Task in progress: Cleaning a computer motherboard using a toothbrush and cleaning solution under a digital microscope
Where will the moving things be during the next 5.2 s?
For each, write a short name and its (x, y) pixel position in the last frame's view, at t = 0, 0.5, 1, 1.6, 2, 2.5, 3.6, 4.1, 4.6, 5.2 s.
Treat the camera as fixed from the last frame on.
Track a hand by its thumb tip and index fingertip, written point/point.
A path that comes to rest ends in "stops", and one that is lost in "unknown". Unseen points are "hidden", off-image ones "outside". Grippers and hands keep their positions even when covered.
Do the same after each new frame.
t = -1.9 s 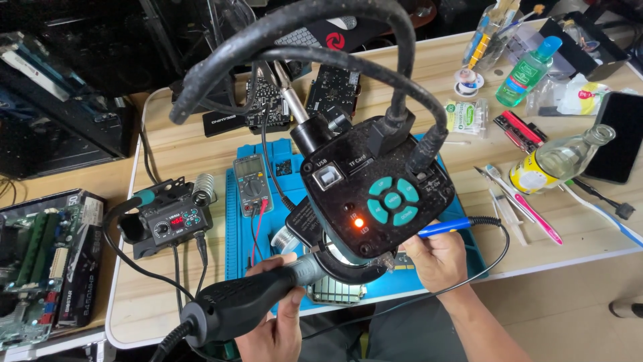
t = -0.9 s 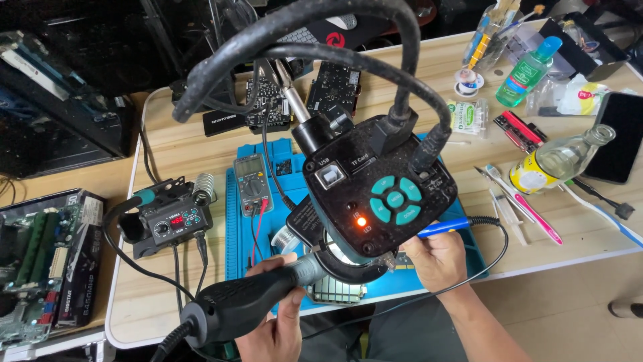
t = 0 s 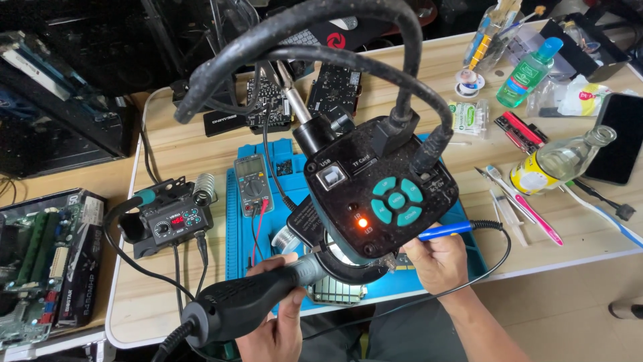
black hot air gun: (251, 299) (251, 299) (252, 299) (252, 299) (252, 300) (252, 299) (260, 306) (267, 308) stops

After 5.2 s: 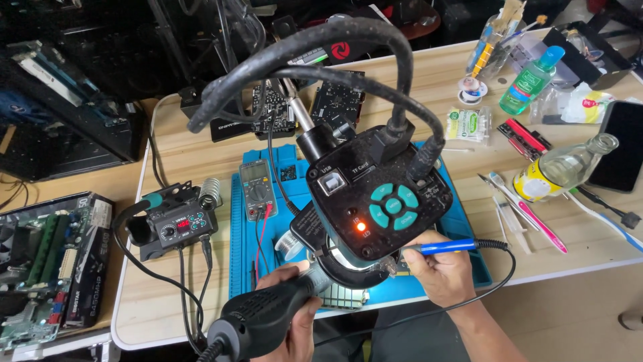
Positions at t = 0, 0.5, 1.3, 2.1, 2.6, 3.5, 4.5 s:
right hand: (408, 251)/(405, 255) (407, 250)/(407, 256) (408, 250)/(409, 260) (408, 250)/(416, 264) (412, 248)/(409, 255) (409, 247)/(406, 254) (411, 248)/(415, 262)

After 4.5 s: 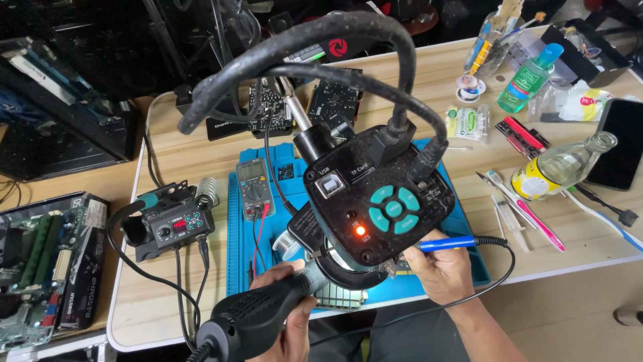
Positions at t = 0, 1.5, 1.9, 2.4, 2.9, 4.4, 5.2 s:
black hot air gun: (263, 308) (275, 315) stops
right hand: (410, 247)/(414, 261) (409, 248)/(406, 257) (410, 247)/(401, 245) (409, 248)/(401, 245) (410, 248)/(408, 255) (408, 247)/(403, 249) (411, 246)/(407, 254)

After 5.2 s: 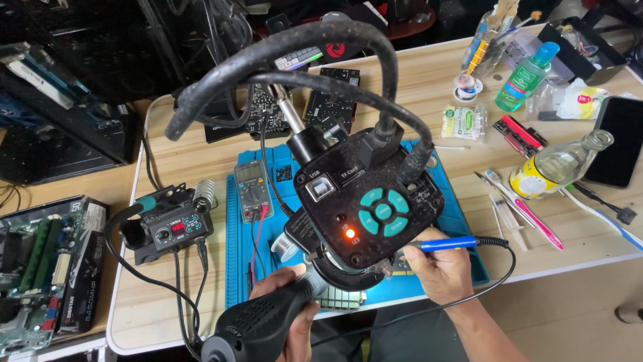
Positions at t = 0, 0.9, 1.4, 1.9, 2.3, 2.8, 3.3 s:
black hot air gun: (268, 316) outside outside (72, 273) (106, 250) (106, 244) (114, 241)
blue soldering iron: (435, 244) (489, 289) (411, 320) (306, 361) (204, 297) (191, 237) (187, 229)
left hand: (312, 299)/(292, 274) (184, 358)/(207, 344) outside (97, 256)/(72, 262) (135, 237)/(101, 244) (128, 259)/(105, 253) (93, 285)/(129, 262)
right hand: (409, 247)/(406, 256) (467, 274)/(466, 268) unknown

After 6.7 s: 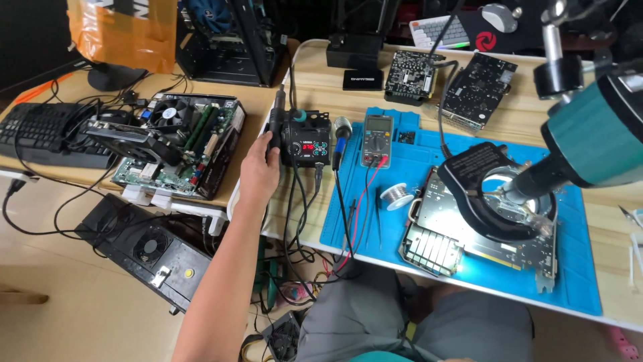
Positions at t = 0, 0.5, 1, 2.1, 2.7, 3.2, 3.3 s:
black hot air gun: (274, 129) (273, 158) (273, 158) hidden hidden hidden hidden
white cotton swab: hidden hidden (633, 261) outside outside outside outside
left hand: (276, 150)/(270, 133) (259, 227)/(251, 214) (397, 317)/(420, 322) outside outside outside outside

